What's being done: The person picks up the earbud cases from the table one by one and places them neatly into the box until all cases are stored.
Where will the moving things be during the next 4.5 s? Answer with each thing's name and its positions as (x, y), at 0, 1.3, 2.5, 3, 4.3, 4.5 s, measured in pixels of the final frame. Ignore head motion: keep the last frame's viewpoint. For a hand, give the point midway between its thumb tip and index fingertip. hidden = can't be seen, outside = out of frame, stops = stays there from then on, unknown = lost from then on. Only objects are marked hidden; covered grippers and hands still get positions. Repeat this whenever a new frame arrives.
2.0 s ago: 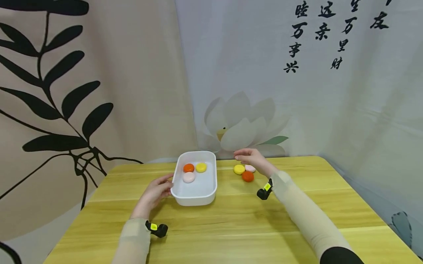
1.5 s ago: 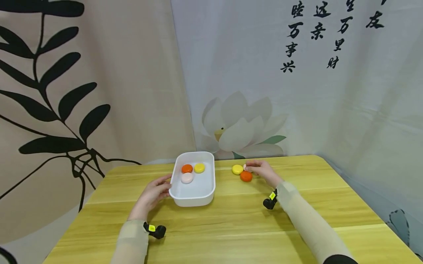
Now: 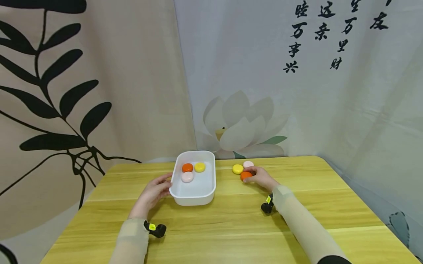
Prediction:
orange earbud case: (247, 176) (247, 171) (248, 163) (249, 160) (244, 151) (243, 149)
right hand: (239, 175) (242, 170) (242, 162) (243, 159) (238, 150) (238, 148)

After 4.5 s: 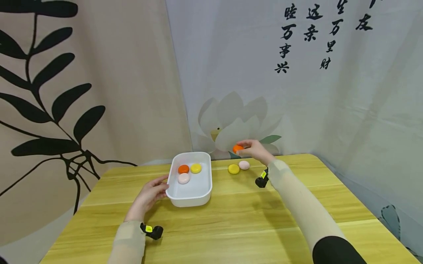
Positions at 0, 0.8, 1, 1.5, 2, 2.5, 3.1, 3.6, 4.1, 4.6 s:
orange earbud case: (238, 149) (239, 146) (240, 145) (240, 143) (237, 140) (236, 139) (234, 138) (231, 139) (226, 140) (222, 141)
right hand: (232, 148) (234, 145) (234, 144) (234, 142) (232, 139) (230, 138) (229, 137) (226, 138) (220, 139) (216, 141)

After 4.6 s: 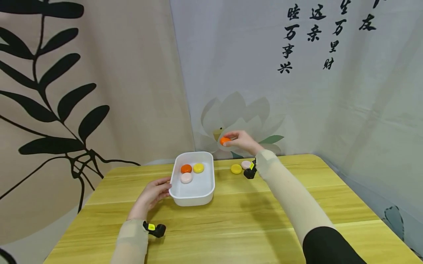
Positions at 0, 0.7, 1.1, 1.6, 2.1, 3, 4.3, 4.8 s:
orange earbud case: (225, 141) (220, 142) (217, 143) (213, 145) (210, 146) (206, 147) (199, 154) (195, 157)
right hand: (219, 141) (214, 142) (212, 142) (208, 145) (205, 146) (201, 147) (193, 154) (190, 157)

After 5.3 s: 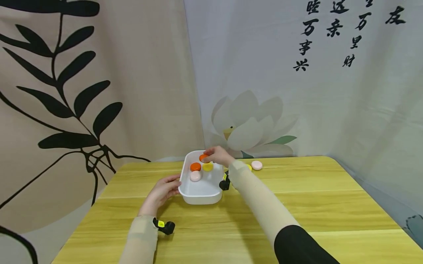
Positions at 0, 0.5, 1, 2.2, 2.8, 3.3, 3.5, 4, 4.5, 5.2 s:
orange earbud case: (204, 158) (204, 162) (204, 172) (207, 175) stops
right hand: (199, 158) (199, 163) (201, 165) (228, 148) (256, 156) (252, 159) (252, 159) (251, 162) stops

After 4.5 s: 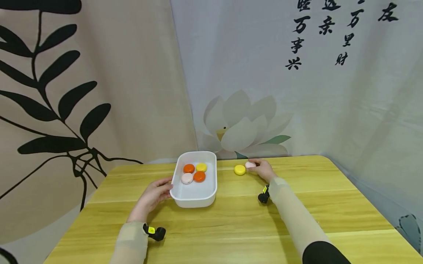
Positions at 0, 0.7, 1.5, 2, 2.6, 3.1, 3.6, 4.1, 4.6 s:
pink earbud case: (251, 166) (250, 166) (255, 160) (255, 157) (257, 154) (256, 152) (256, 150) (257, 148) (253, 148)
right hand: (244, 164) (244, 164) (249, 159) (250, 156) (251, 153) (250, 150) (250, 149) stops

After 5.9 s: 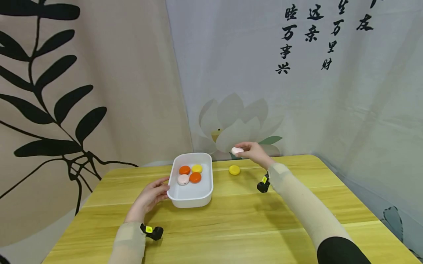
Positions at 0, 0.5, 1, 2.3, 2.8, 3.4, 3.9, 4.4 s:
pink earbud case: (237, 151) (229, 152) (220, 153) (206, 156) (205, 157) (200, 157) (195, 164) (193, 167)
right hand: (231, 150) (222, 152) (215, 153) (200, 156) (198, 157) (194, 158) (188, 165) (187, 169)

